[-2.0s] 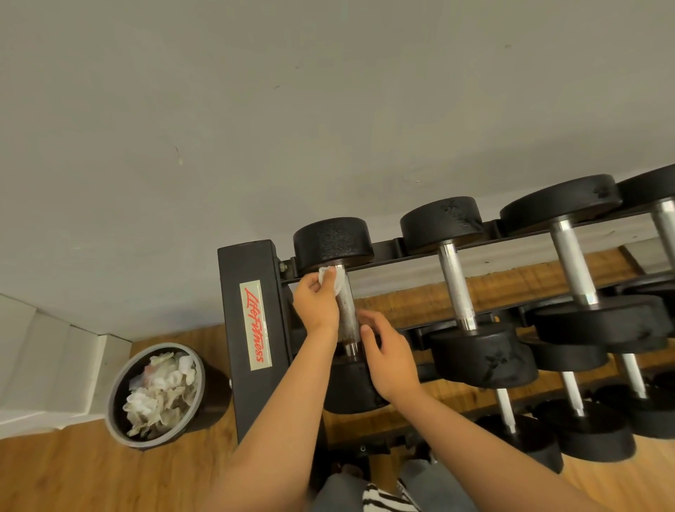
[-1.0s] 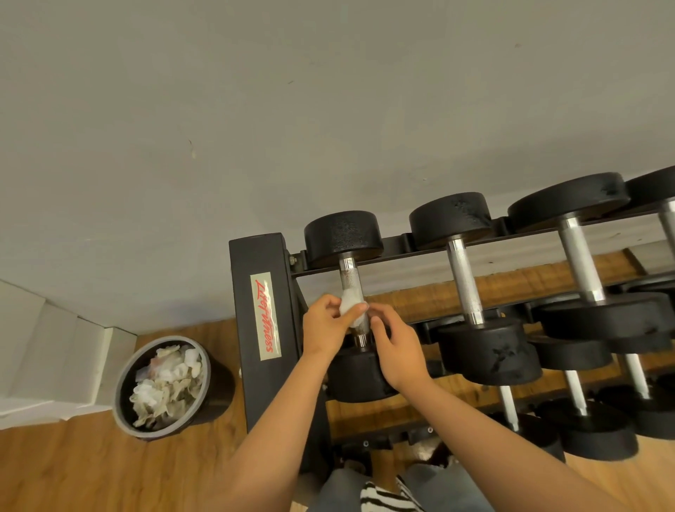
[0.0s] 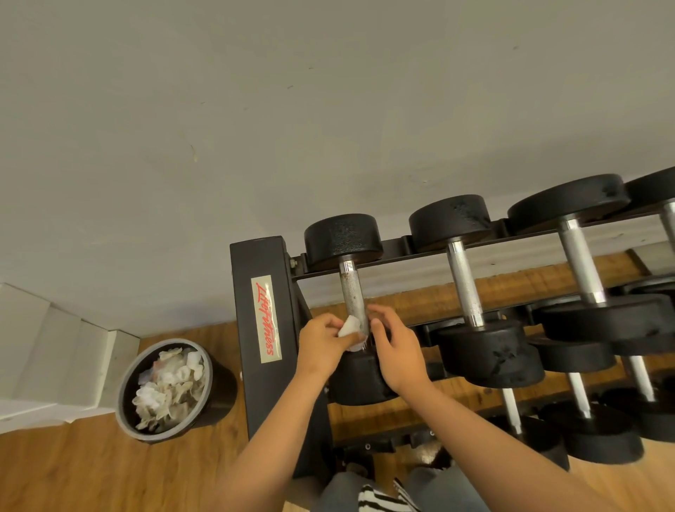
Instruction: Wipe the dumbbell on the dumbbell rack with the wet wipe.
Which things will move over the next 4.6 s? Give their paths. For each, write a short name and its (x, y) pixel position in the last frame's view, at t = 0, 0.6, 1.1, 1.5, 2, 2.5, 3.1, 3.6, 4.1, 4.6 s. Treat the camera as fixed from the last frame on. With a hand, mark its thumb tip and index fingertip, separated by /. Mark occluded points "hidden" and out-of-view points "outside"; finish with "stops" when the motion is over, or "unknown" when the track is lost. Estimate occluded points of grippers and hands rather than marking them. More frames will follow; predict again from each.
white wet wipe: (351, 331) (347, 307) (356, 329) (343, 330) (357, 317) (359, 325) (358, 322) (352, 317) (355, 312) (343, 323)
left hand: (362, 331)/(350, 331) (334, 304)/(334, 297) (364, 341)/(351, 334) (355, 335)/(346, 332) (355, 327)/(350, 318) (360, 332)/(349, 328) (358, 323)/(351, 329) (345, 310)/(341, 309) (367, 319)/(356, 312) (336, 328)/(346, 314)

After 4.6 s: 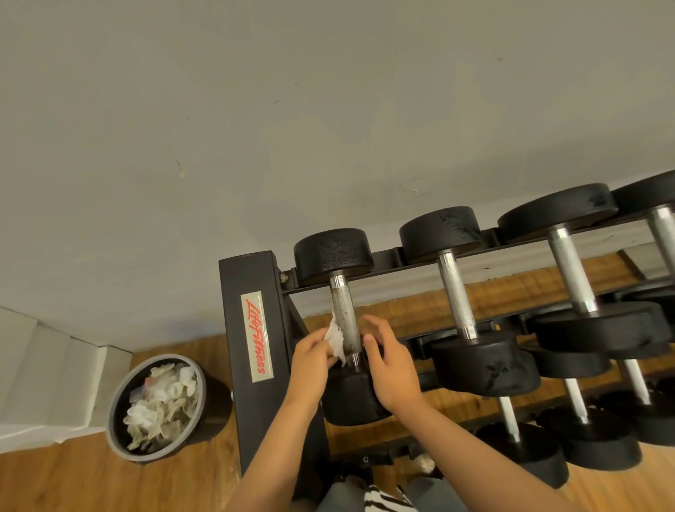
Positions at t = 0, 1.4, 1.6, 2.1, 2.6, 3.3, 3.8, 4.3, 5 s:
white wet wipe: (335, 339) (349, 319) (345, 304) (346, 291) (345, 286) (350, 342) (356, 345) stops
left hand: (328, 345)/(338, 330) (342, 306)/(337, 304) (340, 292)/(330, 284) (344, 288)/(341, 286) (336, 277)/(338, 284) (356, 354)/(344, 355) (352, 346)/(346, 330) (340, 353)/(347, 353) (326, 353)/(326, 344)
right hand: (364, 334)/(363, 313) (369, 334)/(363, 316) (369, 333)/(363, 316) (367, 333)/(365, 314) (367, 333)/(365, 315) (368, 334)/(364, 317) (364, 337)/(366, 337) (351, 350)/(357, 342) (346, 352)/(351, 330)

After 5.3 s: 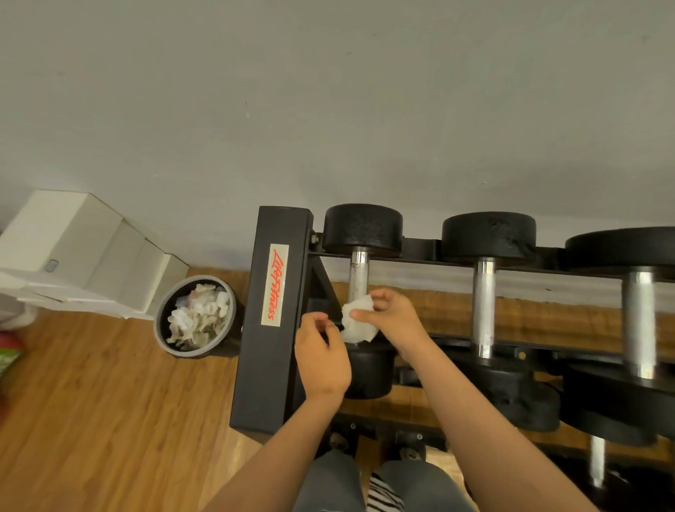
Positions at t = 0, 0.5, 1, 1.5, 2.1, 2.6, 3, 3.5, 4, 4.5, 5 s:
white wet wipe: (359, 320) (359, 318) (364, 306) (363, 323) (360, 333) (363, 317) (360, 308) (360, 292) (356, 289) (370, 291) (359, 267)
right hand: (351, 313)/(364, 295) (362, 303)/(369, 302) (364, 288)/(373, 285) (356, 312)/(364, 312) (354, 332)/(364, 322) (358, 300)/(370, 294) (359, 303)/(371, 287) (358, 289)/(357, 290) (358, 285)/(356, 283) (364, 288)/(368, 283) (354, 259)/(364, 257)

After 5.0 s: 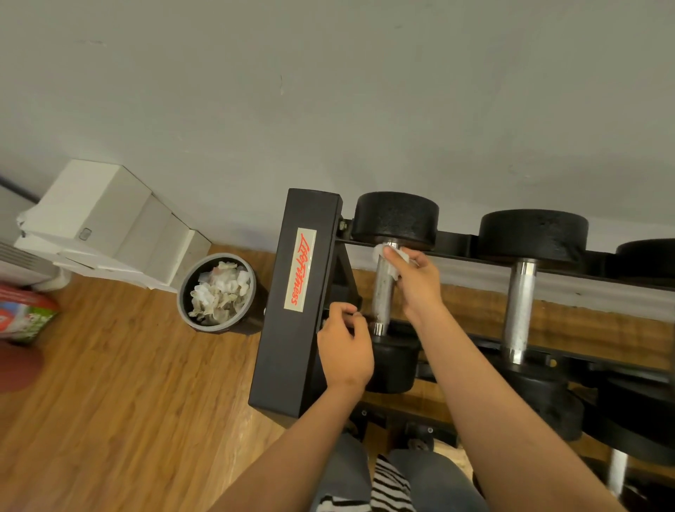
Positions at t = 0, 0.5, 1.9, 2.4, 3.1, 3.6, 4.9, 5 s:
white wet wipe: (388, 259) (405, 266) (395, 317) (396, 258) (393, 322) (389, 354) (419, 357) (418, 363)
right hand: (385, 250)/(394, 249) (396, 252)/(400, 250) (378, 312)/(390, 301) (387, 249)/(396, 249) (380, 328)/(393, 321) (383, 362)/(383, 325) (412, 365)/(426, 339) (411, 371)/(420, 346)

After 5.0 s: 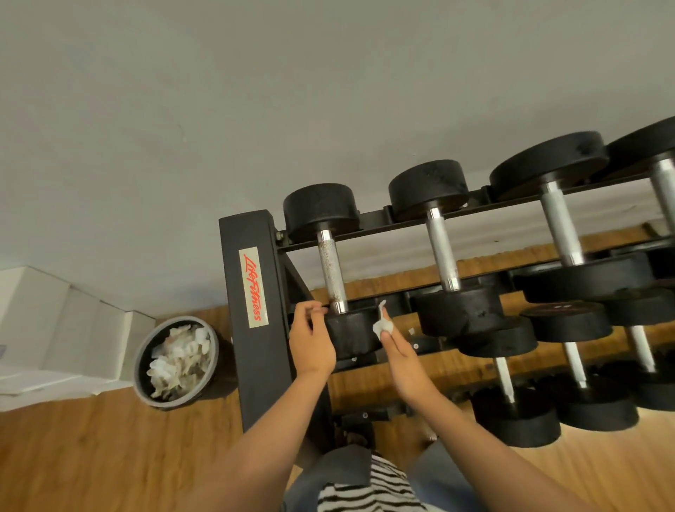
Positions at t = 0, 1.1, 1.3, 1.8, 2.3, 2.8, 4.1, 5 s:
white wet wipe: (383, 322) (333, 319) (327, 325) (323, 317) (306, 330) (308, 333) (475, 269) (451, 311)
left hand: (314, 307)/(323, 306) (294, 335)/(301, 314) (311, 349)/(307, 314) (341, 349)/(333, 308) (325, 343)/(293, 312) (348, 356)/(308, 307) (487, 293)/(477, 255) (500, 343)/(433, 289)
right hand: (379, 329)/(380, 308) (344, 371)/(317, 326) (328, 361)/(313, 329) (341, 334)/(333, 307) (353, 291)/(351, 281) (361, 290)/(354, 283) (537, 275)/(522, 263) (466, 268)/(458, 261)

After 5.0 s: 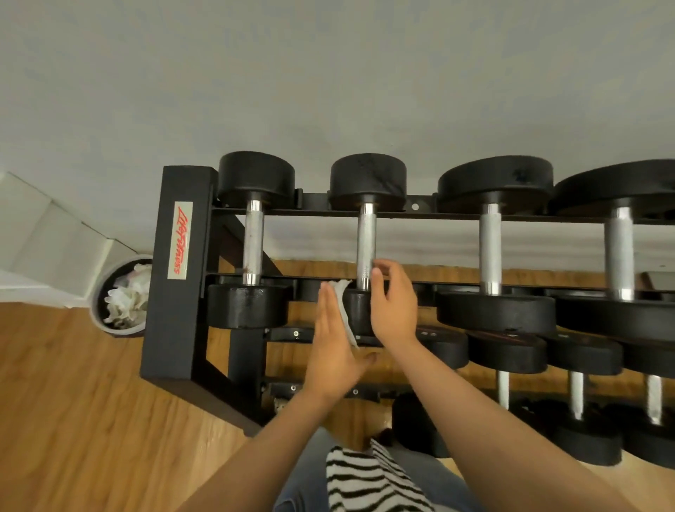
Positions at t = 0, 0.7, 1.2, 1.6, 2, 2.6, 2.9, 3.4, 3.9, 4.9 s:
white wet wipe: (344, 308) (335, 301) (340, 319) (370, 308) (376, 302) (386, 303) (387, 308) (397, 299) (396, 309) (379, 270)
left hand: (386, 350)/(327, 283) (369, 330)/(343, 282) (380, 354)/(327, 294) (391, 359)/(378, 293) (326, 310)/(310, 277) (340, 267)/(335, 256) (338, 270)/(338, 262) stops
right hand: (374, 270)/(373, 261) (380, 276)/(375, 267) (385, 274)/(375, 267) (416, 285)/(407, 270) (342, 322)/(345, 286) (366, 322)/(376, 284) (366, 328)/(386, 288) (382, 304)/(408, 278) (399, 303)/(401, 287) (389, 272)/(386, 250)

